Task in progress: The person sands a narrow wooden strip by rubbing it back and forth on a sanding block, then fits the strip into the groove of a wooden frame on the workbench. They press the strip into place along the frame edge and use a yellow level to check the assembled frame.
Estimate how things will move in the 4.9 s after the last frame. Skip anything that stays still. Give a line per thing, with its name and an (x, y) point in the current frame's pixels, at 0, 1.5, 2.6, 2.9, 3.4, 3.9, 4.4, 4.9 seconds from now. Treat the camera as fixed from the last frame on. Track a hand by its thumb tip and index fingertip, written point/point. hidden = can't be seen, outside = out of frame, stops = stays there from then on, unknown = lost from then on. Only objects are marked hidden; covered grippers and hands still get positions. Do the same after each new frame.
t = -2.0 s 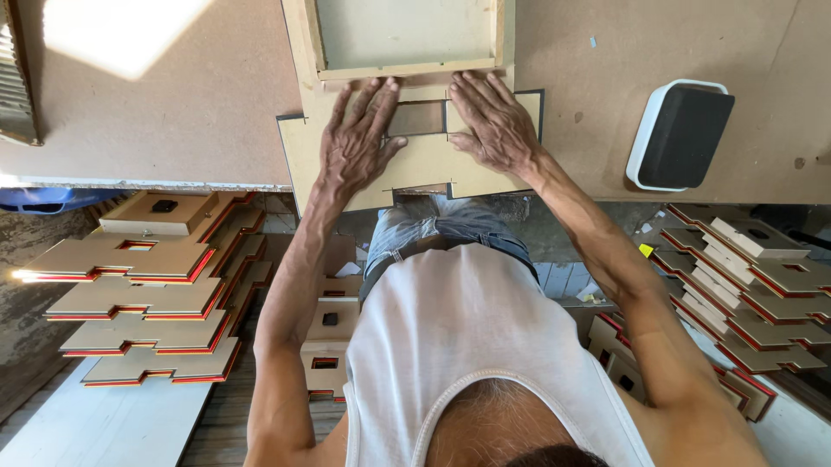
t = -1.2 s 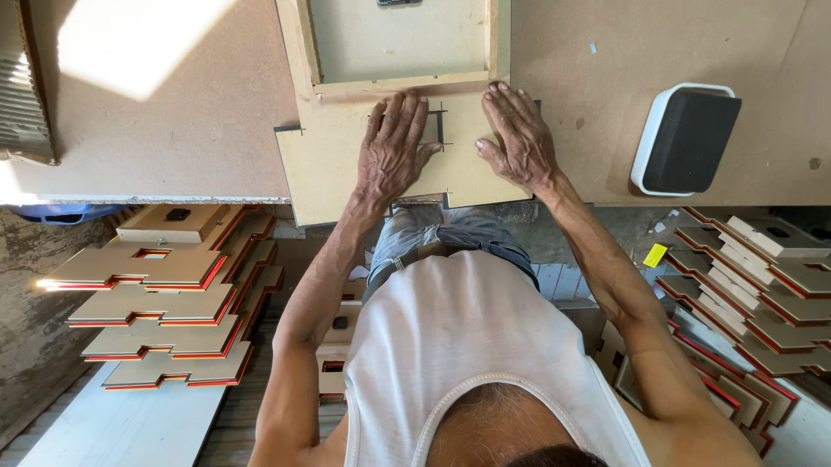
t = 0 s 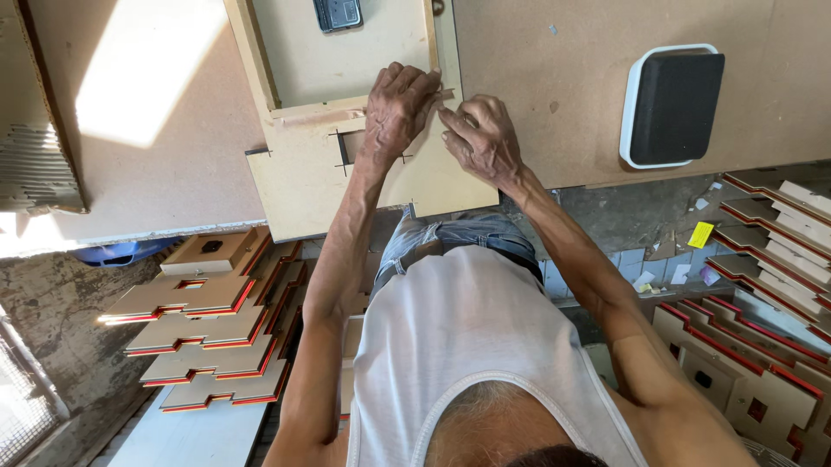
wooden wall clock frame with red and gold front: (353, 78) (353, 78) (353, 78) (353, 78) (351, 38) (346, 104) (296, 303) (289, 456)
left hand: (439, 96)/(435, 75) (435, 76)/(428, 58) (313, 78)/(263, 69) (311, 93)/(265, 81) (355, 75)/(299, 79) (352, 203)/(315, 205) (302, 363)/(278, 362) outside
right hand: (447, 138)/(443, 119) (446, 105)/(442, 82) (450, 87)/(469, 47) (444, 124)/(455, 88) (419, 193)/(394, 156) (415, 184)/(379, 144) (390, 300)/(327, 279) (446, 402)/(364, 442)

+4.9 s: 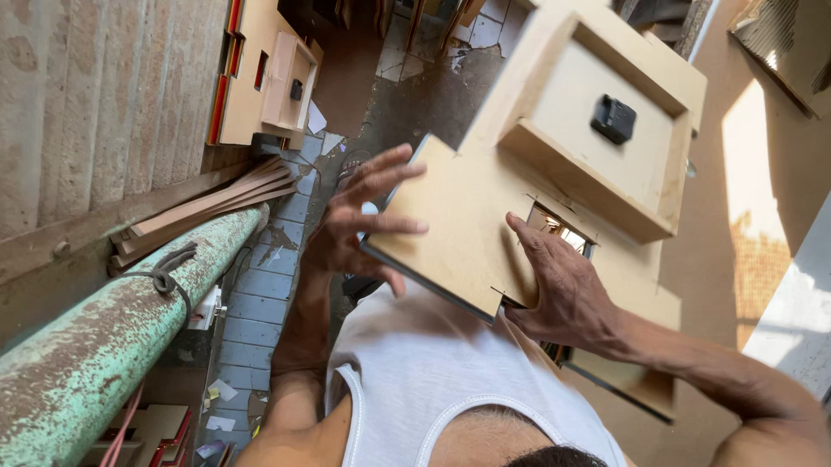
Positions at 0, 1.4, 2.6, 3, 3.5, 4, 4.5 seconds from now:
wooden wall clock frame with red and gold front: (591, 149) (315, 93) (323, 101) stops
red and gold wall clock frame with yellow-edged back box: outside outside outside (578, 27) (665, 230) (720, 294) (804, 381)
left hand: (400, 300)/(421, 236) (299, 149)/(289, 148) (339, 186)/(324, 184) (418, 73)/(412, 69) outside outside (750, 63)/(799, 13)
right hand: (502, 308)/(512, 214) (303, 116)/(283, 113) outside (605, 84)/(606, 65) (616, 427)/(624, 411) (619, 391)/(624, 390) outside

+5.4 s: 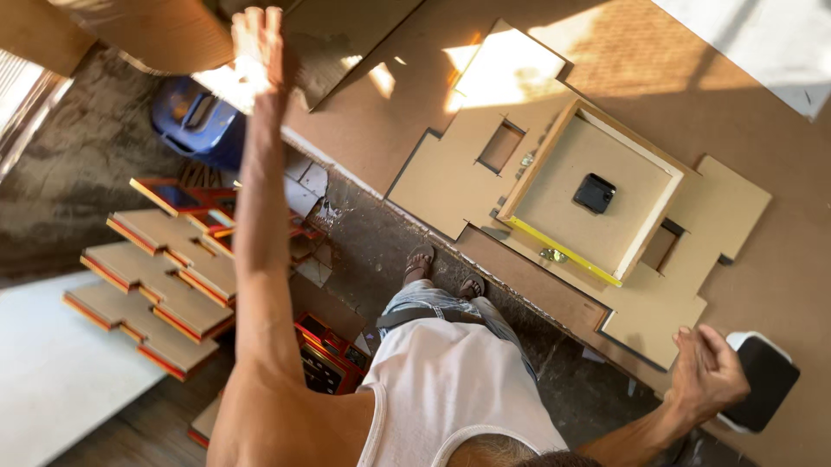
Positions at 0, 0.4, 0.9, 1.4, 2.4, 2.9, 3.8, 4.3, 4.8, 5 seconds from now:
narrow brown strip: hidden hidden (524, 170) (675, 334) (687, 349) (692, 345) (697, 361) (685, 356) (690, 354) (688, 350)
left hand: (278, 38)/(265, 6) (241, 33)/(235, 3) (529, 195)/(529, 165) (657, 349)/(658, 342) (694, 344)/(688, 332) (690, 370)/(725, 341) (657, 403)/(716, 360) (655, 416)/(713, 377) (646, 405)/(717, 370) (650, 409)/(711, 367)
right hand: (683, 333)/(698, 329) (637, 345)/(661, 337) (570, 316)/(582, 297) (663, 364)/(660, 357) (689, 379)/(692, 381) (680, 376)/(697, 380) (682, 387)/(706, 392) (663, 381)/(680, 397) (667, 378)/(695, 390) (663, 374)/(675, 389)

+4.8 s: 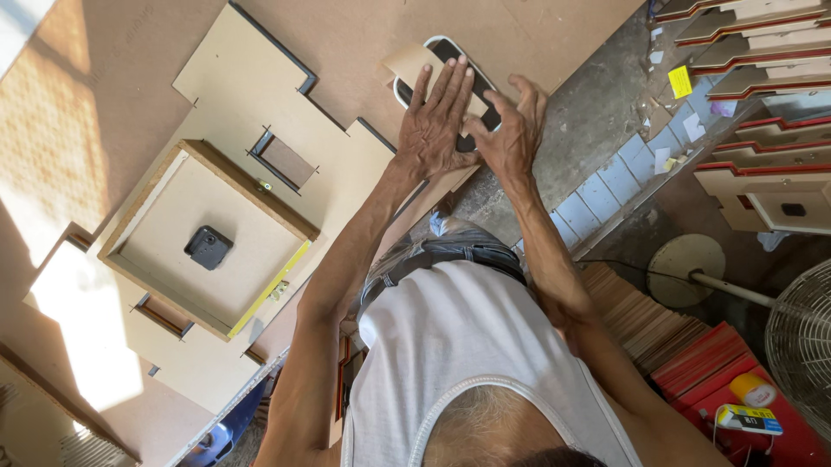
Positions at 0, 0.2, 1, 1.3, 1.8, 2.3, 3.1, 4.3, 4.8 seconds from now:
narrow brown strip: (448, 93) (445, 90) (508, 134) (516, 127) (477, 155) (334, 256) (311, 245) stops
left hand: (488, 162)/(469, 70) (491, 163)/(467, 73) (498, 152)/(471, 69) (491, 152)/(473, 62) (512, 216)/(510, 144) (292, 299)/(290, 300) (264, 290)/(254, 293) (263, 291)/(256, 295) (279, 269)/(260, 267)
right hand: (473, 120)/(489, 99) (470, 119)/(489, 109) (551, 182)/(563, 161) (568, 173)/(570, 170) (522, 200)/(529, 192) (369, 192)/(371, 186) (352, 186)/(361, 173) (352, 185)/(359, 174) (340, 199)/(331, 194)

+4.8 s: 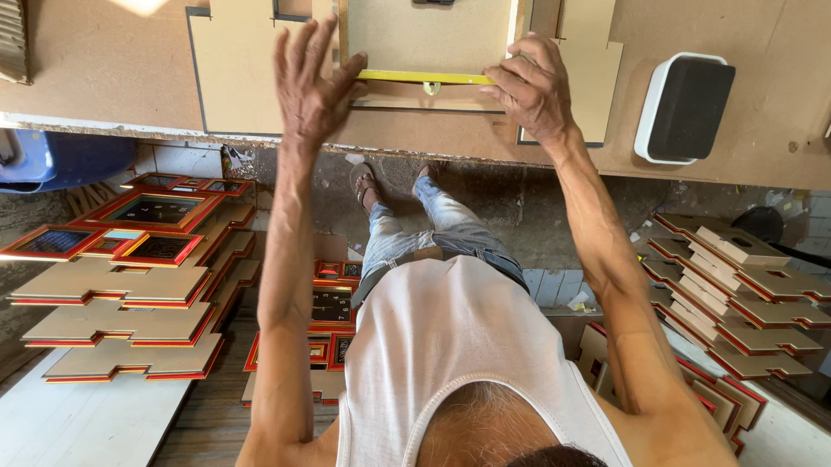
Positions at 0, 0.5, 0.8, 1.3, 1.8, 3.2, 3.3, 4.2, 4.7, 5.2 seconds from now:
narrow brown strip: (426, 95) (425, 96) (425, 97) (430, 99) (432, 101) (439, 108) (440, 107) (441, 105) (447, 103) (453, 99)
left hand: (368, 81)/(361, 60) (344, 74)/(348, 64) (375, 89)/(371, 55) (414, 64)/(411, 69) (416, 86)/(411, 62) (388, 62)/(380, 50) (388, 64)/(381, 53) (383, 63)/(374, 49) (397, 96)/(392, 65) (407, 142)/(400, 107)
right hand: (482, 89)/(487, 77) (498, 83)/(492, 73) (481, 93)/(486, 74) (440, 77)/(453, 72) (451, 92)/(467, 74) (402, 66)/(421, 62) (403, 67)/(424, 65) (397, 68)/(424, 69) (421, 92)/(434, 94) (422, 141)/(422, 120)

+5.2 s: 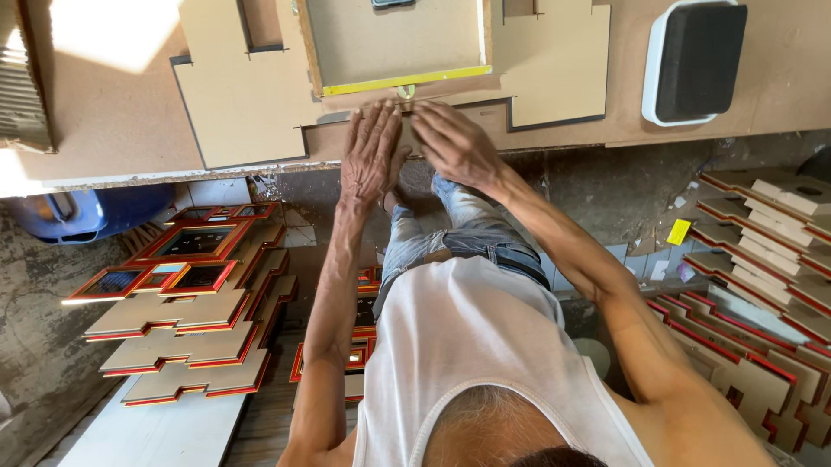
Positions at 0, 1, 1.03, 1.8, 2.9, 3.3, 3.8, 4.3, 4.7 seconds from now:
left hand: (405, 145)/(392, 112) (421, 139)/(415, 104) (418, 140)/(412, 105) (405, 53)/(402, 6) (334, 116)/(336, 80) (454, 97)/(457, 62) (465, 76)/(454, 57) (455, 66)/(457, 49) (441, 78)/(432, 55)
right hand: (419, 141)/(415, 121) (478, 129)/(487, 95) (479, 127)/(487, 95) (437, 116)/(444, 68) (474, 140)/(473, 122) (477, 102)/(480, 80) (508, 112)/(518, 91) (452, 125)/(468, 68) (461, 92)/(490, 47)

